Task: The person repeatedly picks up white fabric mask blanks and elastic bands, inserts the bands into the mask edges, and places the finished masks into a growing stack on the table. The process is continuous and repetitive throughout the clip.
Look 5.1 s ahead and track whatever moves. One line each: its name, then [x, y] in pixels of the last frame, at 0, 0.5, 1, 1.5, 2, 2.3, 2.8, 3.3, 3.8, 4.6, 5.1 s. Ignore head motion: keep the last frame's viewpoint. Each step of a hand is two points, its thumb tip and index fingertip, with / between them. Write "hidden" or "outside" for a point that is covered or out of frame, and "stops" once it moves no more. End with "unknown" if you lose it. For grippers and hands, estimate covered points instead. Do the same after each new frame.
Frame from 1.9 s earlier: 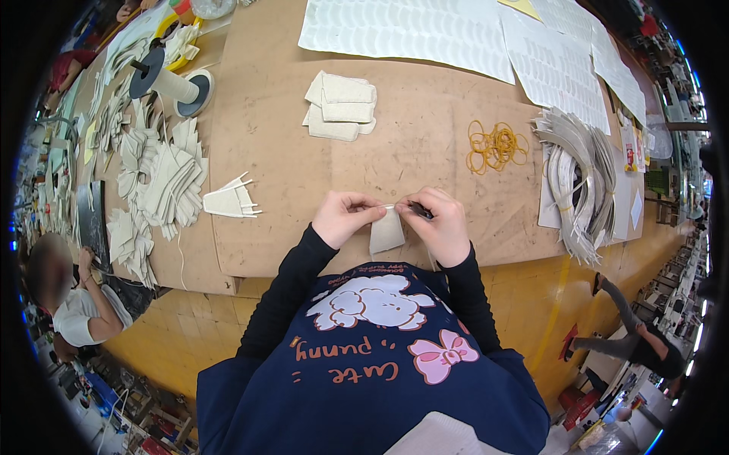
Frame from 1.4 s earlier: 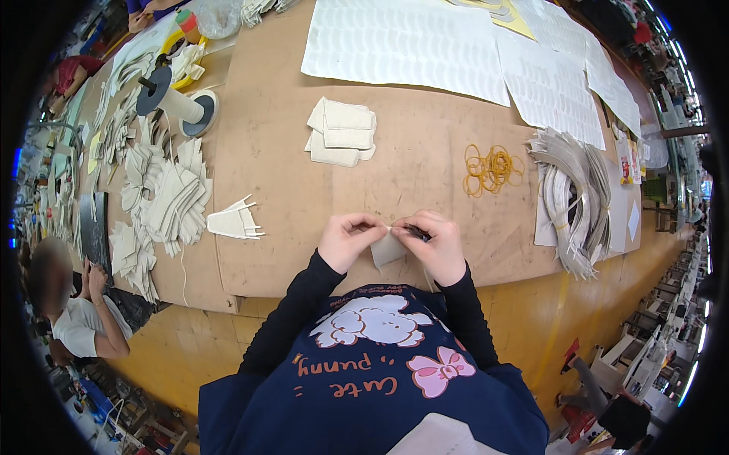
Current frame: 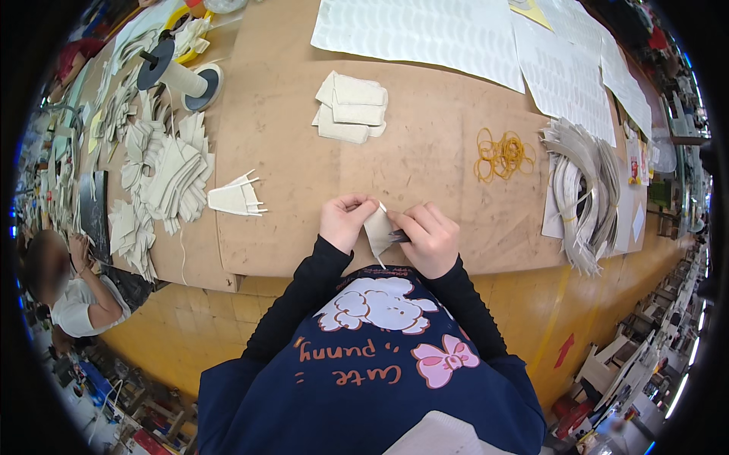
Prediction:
cream fabric mask blank: [378, 232] [376, 213] [376, 222] stops
white elastic band: [386, 213] [401, 225] [387, 211] [390, 216] stops
dark thread snips: [400, 237] [421, 230] [410, 222] [415, 218] [415, 219] [416, 220] [416, 221] [419, 217] stops
left hand: [372, 201]/[376, 200] [354, 188]/[357, 186] [350, 207]/[350, 200] [351, 222]/[358, 202] [351, 223]/[359, 203] [351, 223]/[360, 204] [350, 223]/[360, 203] [349, 225]/[359, 205] [353, 231]/[367, 207] [361, 233]/[375, 210] [369, 236]/[387, 211]
right hand: [403, 228]/[395, 216] [403, 214]/[392, 227] [394, 217]/[396, 227] [396, 213]/[396, 219] [395, 218]/[399, 223] [398, 214]/[401, 225] [396, 221]/[398, 224] [399, 218]/[407, 220] stops

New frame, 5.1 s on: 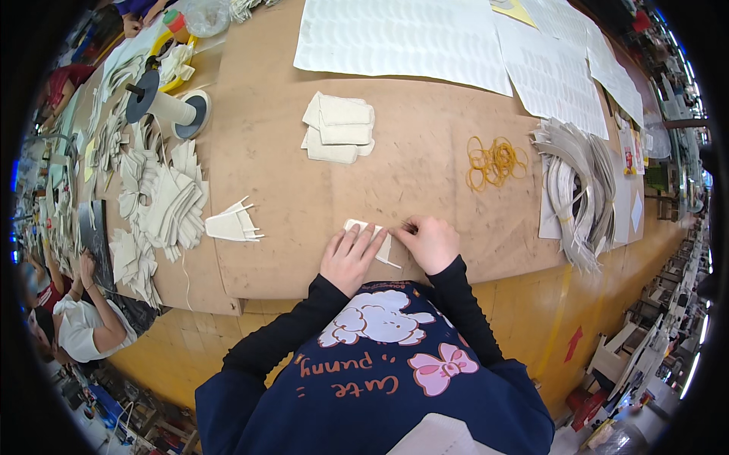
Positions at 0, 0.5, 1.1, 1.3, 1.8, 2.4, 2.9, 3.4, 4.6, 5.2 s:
cream fabric mask blank: [370, 240] [371, 239] [357, 270] [353, 280] [353, 269] [358, 282] [355, 282] [281, 244] [302, 243] [337, 249]
white elastic band: [391, 230] [408, 241] [422, 272] [448, 228] [386, 210] [406, 201] [401, 220] [385, 218] stops
dark thread snips: [410, 229] [433, 242] [468, 265] [499, 204] [458, 228] [405, 256] [421, 226] [383, 225] [387, 225] [405, 240]
cream mask with elastic edging: [230, 224] [230, 224] [230, 224] [230, 224] [230, 224] [230, 224] [230, 224] [230, 224] [305, 240] [340, 249]
left hand: [366, 253]/[382, 227] [369, 250]/[391, 227] [365, 266]/[373, 253] [361, 279]/[377, 258] [360, 265]/[376, 217] [370, 278]/[387, 230] [362, 282]/[384, 243] [284, 243]/[281, 213] [294, 235]/[298, 207] [336, 244]/[347, 220]
right hand: [396, 231]/[406, 233] [418, 245]/[428, 246] [451, 279]/[455, 278] [468, 212]/[471, 210] [419, 234]/[412, 211] [388, 244]/[385, 248] [402, 227]/[396, 222] [371, 234]/[364, 212] [378, 218]/[362, 202] [393, 224]/[379, 216]

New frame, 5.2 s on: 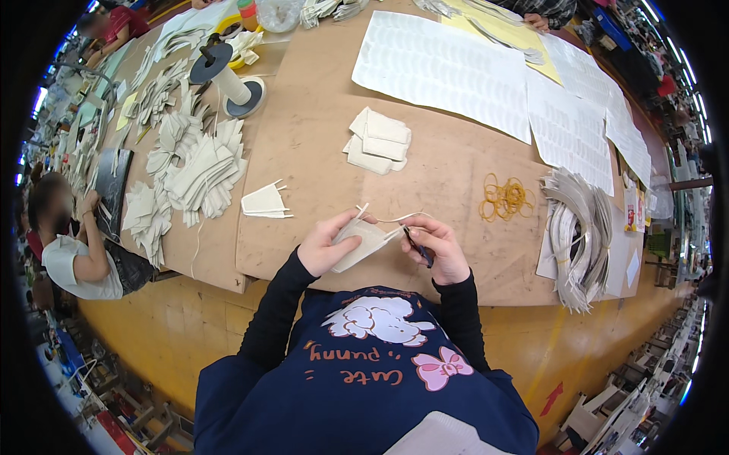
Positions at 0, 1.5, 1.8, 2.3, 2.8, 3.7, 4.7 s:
cream fabric mask blank: [357, 245] [360, 244] [366, 256] [371, 267] [372, 268] [372, 269] [269, 201]
dark thread snips: [419, 248] [418, 240] [427, 234] [408, 237] [408, 241] [415, 249] [470, 239]
cream mask with elastic edging: [360, 245] [362, 244] [368, 257] [373, 269] [374, 269] [375, 270] [271, 203]
left hand: [357, 239]/[372, 221] [360, 240]/[375, 220] [373, 246]/[385, 228] [380, 247]/[392, 241] [383, 248]/[395, 242] [384, 253]/[395, 245] [270, 196]/[267, 175]
right hand: [412, 232]/[400, 224] [407, 236]/[401, 228] [416, 229]/[412, 218] [399, 241]/[393, 227] [395, 239]/[389, 229] [405, 232]/[396, 226] [476, 217]/[467, 211]

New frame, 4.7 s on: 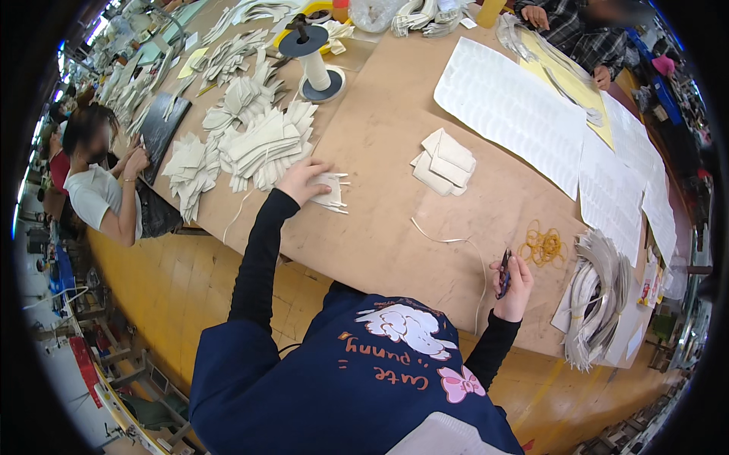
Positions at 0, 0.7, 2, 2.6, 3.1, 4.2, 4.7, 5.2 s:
cream fabric mask blank: [453, 155] [453, 155] [453, 155] [452, 155] [455, 161] [426, 241] stops
white elastic band: [465, 240] [465, 240] [432, 255] [516, 304] [517, 315] [426, 238] stops
dark thread snips: [503, 275] [574, 365] [432, 256] [549, 294] [562, 309] [447, 250] stops
left hand: [325, 185]/[327, 165] [314, 211]/[326, 199] [436, 160]/[432, 141] [440, 151]/[438, 129] [443, 172]/[435, 163] [406, 234]/[403, 234] [404, 229]/[396, 230] [406, 228]/[397, 230]
right hand: [514, 256]/[506, 249] [570, 356]/[571, 356] [435, 257]/[438, 251] [548, 275]/[547, 270] [570, 291]/[570, 286] [429, 245]/[429, 252] [432, 241]/[435, 249] [432, 242]/[435, 248]

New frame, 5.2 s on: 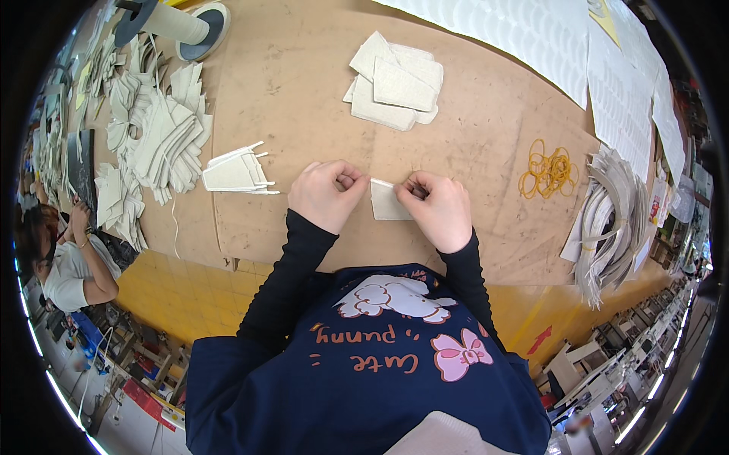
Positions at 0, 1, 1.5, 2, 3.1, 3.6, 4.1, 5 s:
white elastic band: [390, 185] [389, 183] [389, 183] [389, 183] [392, 184] [393, 183] [395, 184] [422, 197]
dark thread snips: [418, 191] [416, 188] [414, 187] [414, 188] [417, 188] [418, 188] [418, 187] [445, 200]
left hand: [364, 179]/[354, 183] [362, 175]/[352, 179] [362, 177]/[351, 169] [361, 203]/[372, 180] [356, 211]/[379, 189] [359, 208]/[368, 178] [360, 204]/[374, 177] [359, 210]/[381, 182]
right hand: [403, 190]/[408, 193] [401, 187]/[406, 190] [401, 186]/[407, 191] [401, 187]/[406, 190] [406, 190]/[409, 194] [406, 190]/[407, 192] [406, 191]/[409, 194] [431, 202]/[433, 205]

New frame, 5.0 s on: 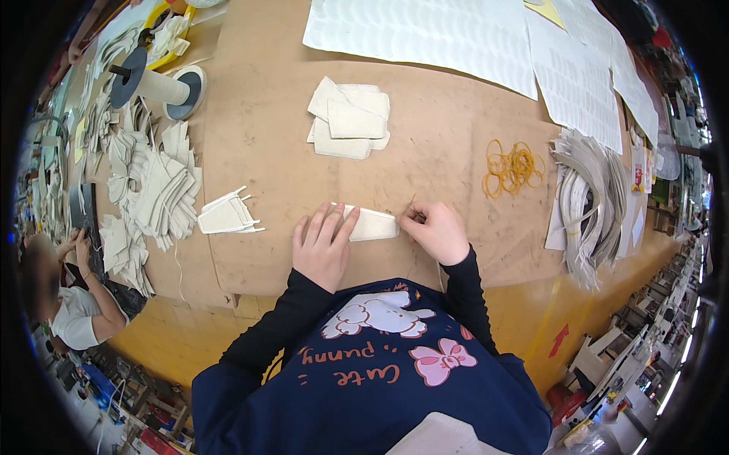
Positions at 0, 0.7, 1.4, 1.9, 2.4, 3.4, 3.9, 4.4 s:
dark thread snips: [417, 216] [415, 214] [414, 213] [428, 226] [410, 247] [398, 247] [396, 248] [413, 243]
left hand: [339, 238]/[354, 209] [347, 234]/[369, 209] [367, 242]/[389, 217] [367, 239]/[389, 215] [367, 236]/[390, 211] [364, 237]/[393, 216] [365, 233]/[391, 214] [377, 231]/[380, 218]
right hand: [403, 220]/[408, 223] [403, 220]/[406, 222] [402, 218]/[405, 223] [414, 225]/[417, 222] [406, 239]/[408, 235] [404, 241]/[406, 243] [403, 243]/[402, 241] [400, 240]/[401, 230]

